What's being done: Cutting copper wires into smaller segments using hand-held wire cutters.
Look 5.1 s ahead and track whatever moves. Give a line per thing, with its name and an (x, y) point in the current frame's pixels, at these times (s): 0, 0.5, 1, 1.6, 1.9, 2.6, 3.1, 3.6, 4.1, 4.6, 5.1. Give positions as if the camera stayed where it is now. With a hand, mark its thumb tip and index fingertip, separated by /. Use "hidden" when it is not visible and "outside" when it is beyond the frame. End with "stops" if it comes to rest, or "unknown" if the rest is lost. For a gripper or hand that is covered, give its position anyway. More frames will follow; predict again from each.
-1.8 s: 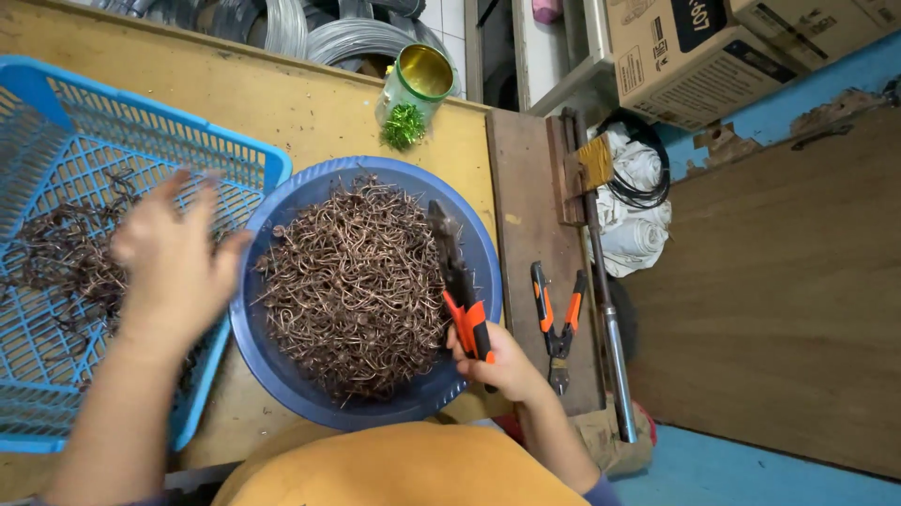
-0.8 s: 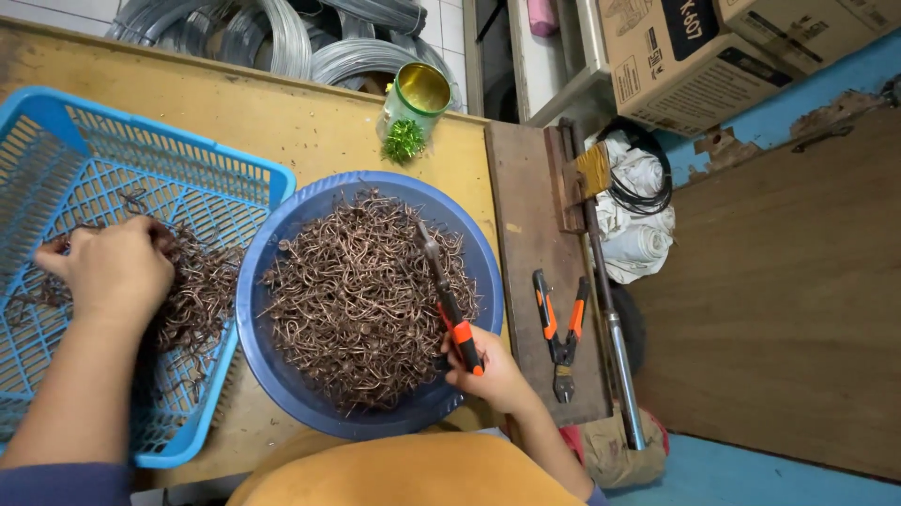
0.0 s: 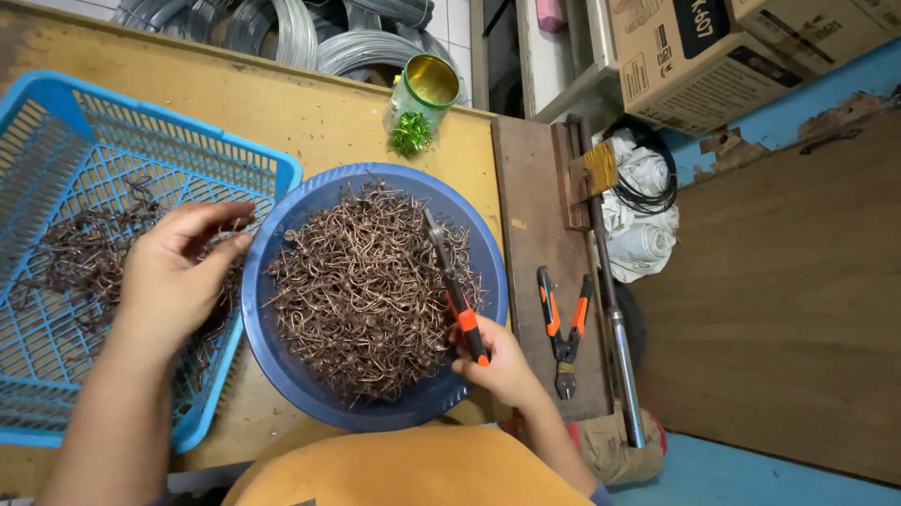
large orange and black wire cutters: (456, 292) (435, 286) (466, 277) (500, 274) (460, 291) (444, 294) (440, 283) (438, 277) (439, 275) (436, 273) (435, 287)
bent copper wire piece: (248, 225) (239, 238) (205, 290) (359, 273) (388, 272) (403, 278) (388, 267) (382, 258) (385, 259) (380, 255) (378, 259)
left hand: (242, 245)/(247, 212) (229, 239)/(229, 234) (203, 301)/(196, 304) (351, 288)/(353, 276) (388, 284)/(385, 278) (404, 286)/(398, 287) (391, 277)/(385, 278) (385, 267)/(381, 266) (388, 269)/(382, 267) (384, 265)/(378, 264) (380, 270)/(374, 269)
right hand: (461, 370)/(453, 344) (475, 343)/(472, 312) (498, 344)/(474, 305) (515, 371)/(485, 314) (486, 363)/(474, 333) (465, 363)/(459, 340) (463, 348)/(466, 272) (449, 372)/(462, 266) (464, 336)/(461, 270) (467, 341)/(470, 289) (468, 349)/(481, 332)

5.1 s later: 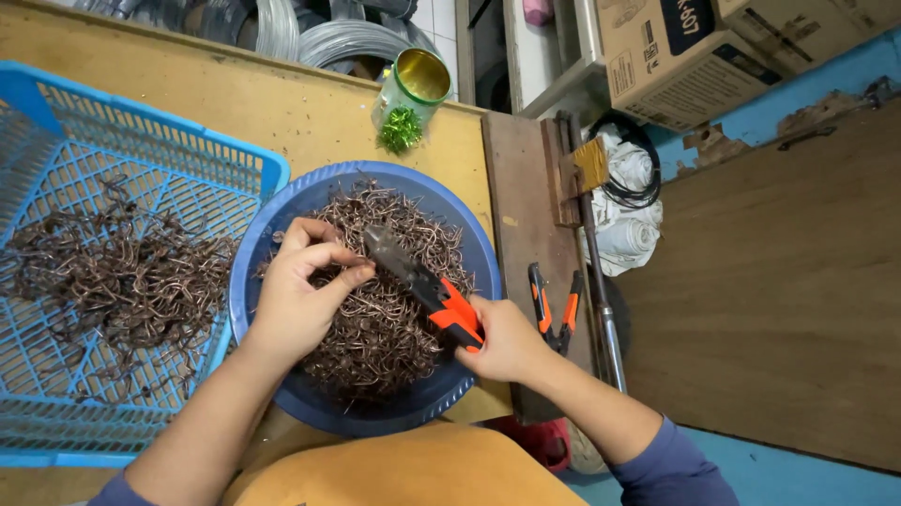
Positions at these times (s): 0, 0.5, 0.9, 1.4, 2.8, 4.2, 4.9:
large orange and black wire cutters: (428, 288) (469, 293) (436, 294) (438, 292) (439, 285) (419, 300) (432, 290)
left hand: (372, 272)/(366, 271) (393, 306)/(402, 268) (237, 258)/(177, 195) (171, 249)/(161, 241) (126, 234)/(106, 224) (143, 279)/(188, 226) (185, 255)/(188, 252)
right hand: (462, 351)/(475, 333) (449, 357)/(460, 325) (428, 354)/(450, 311) (429, 350)/(453, 303) (435, 345)/(455, 302) (459, 351)/(474, 307) (468, 333)/(462, 324)

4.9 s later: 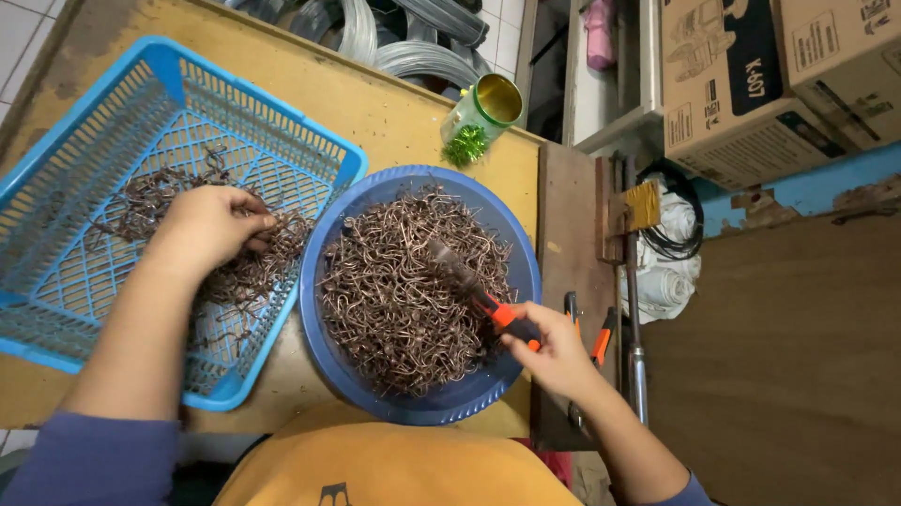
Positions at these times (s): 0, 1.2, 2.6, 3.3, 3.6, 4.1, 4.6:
large orange and black wire cutters: (481, 297) (539, 272) (493, 297) (486, 288) (477, 282) stops
bent copper wire piece: (276, 218) (343, 225) (464, 272) (446, 262) (437, 259) stops
left hand: (265, 229)/(266, 227) (318, 234)/(325, 222) (450, 271)/(455, 269) (442, 268)/(441, 263) (441, 264)/(436, 261) stops
right hand: (510, 343)/(506, 334) (550, 361)/(536, 309) (504, 377)/(496, 337) (489, 352)/(545, 273) (499, 352)/(518, 278) (484, 360)/(522, 262) (499, 349)/(516, 260)

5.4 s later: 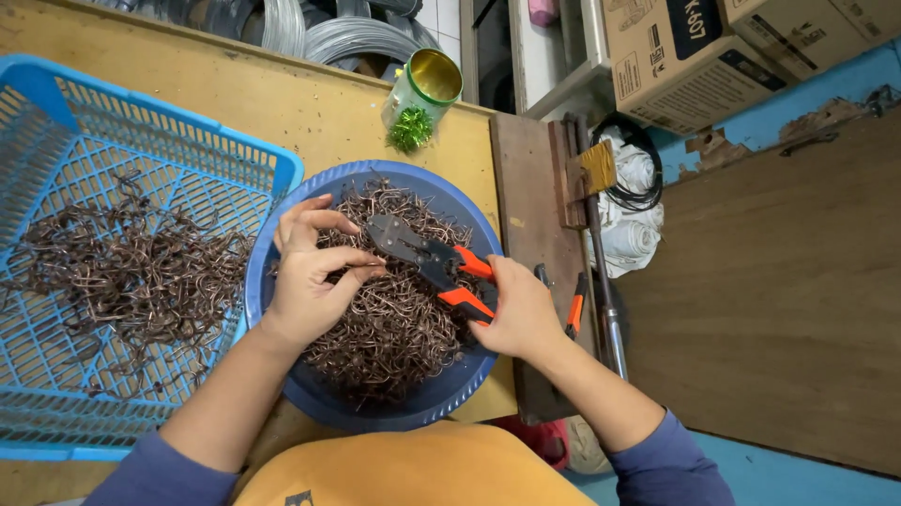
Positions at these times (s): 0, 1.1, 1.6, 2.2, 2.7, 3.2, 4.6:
large orange and black wire cutters: (438, 266) (440, 268) (448, 277) (471, 279) (440, 277) (449, 275) (447, 274)
left hand: (387, 266)/(380, 265) (386, 264)/(381, 263) (383, 266)/(378, 263) (421, 322)/(429, 291) (138, 289)/(63, 249) (152, 296)/(123, 261) (101, 259)/(97, 235)
right hand: (473, 321)/(484, 262) (476, 327)/(497, 298) (475, 357)/(474, 348) (444, 333)/(481, 289) (440, 335)/(467, 293) stops

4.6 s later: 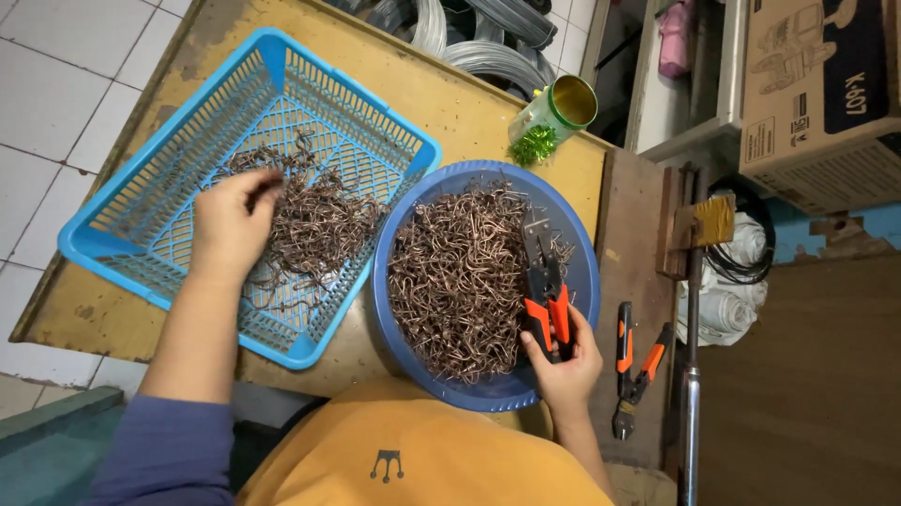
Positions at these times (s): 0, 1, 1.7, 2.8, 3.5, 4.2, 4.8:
bent copper wire piece: (280, 179) (337, 224) (414, 221) (524, 251) (526, 255) (513, 243) (511, 235)
left hand: (274, 194)/(276, 173) (330, 238)/(323, 224) (404, 234)/(406, 220) (534, 263)/(525, 260) (531, 266)/(526, 264) (520, 257)/(515, 256) (521, 248)/(510, 249)
right hand: (525, 337)/(566, 306) (529, 348)/(575, 319) (558, 343)/(561, 335) (543, 356)/(553, 344) (543, 354)/(552, 340) (537, 355)/(571, 287) (540, 344)/(561, 271)

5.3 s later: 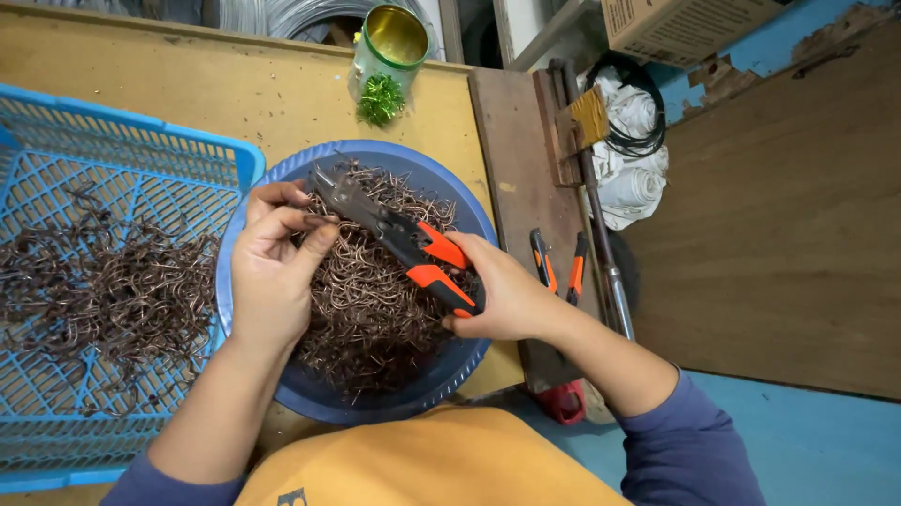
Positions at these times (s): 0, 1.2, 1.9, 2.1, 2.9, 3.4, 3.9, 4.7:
large orange and black wire cutters: (401, 240) (404, 244) (414, 244) (425, 240) (458, 265) (424, 255) (422, 260) (425, 267)
left hand: (342, 226)/(334, 228) (346, 226)/(337, 229) (353, 229)/(346, 228) (350, 226)/(344, 228) (268, 315)/(248, 263) (185, 357)/(109, 273) (131, 326)/(120, 284) (75, 265)/(86, 245)
right hand: (447, 325)/(442, 235) (453, 322)/(446, 247) (455, 312)/(471, 295) (461, 329)/(458, 314) (440, 302)/(463, 268) (434, 300)/(468, 266) (435, 305)/(471, 264) (434, 311)/(463, 271)

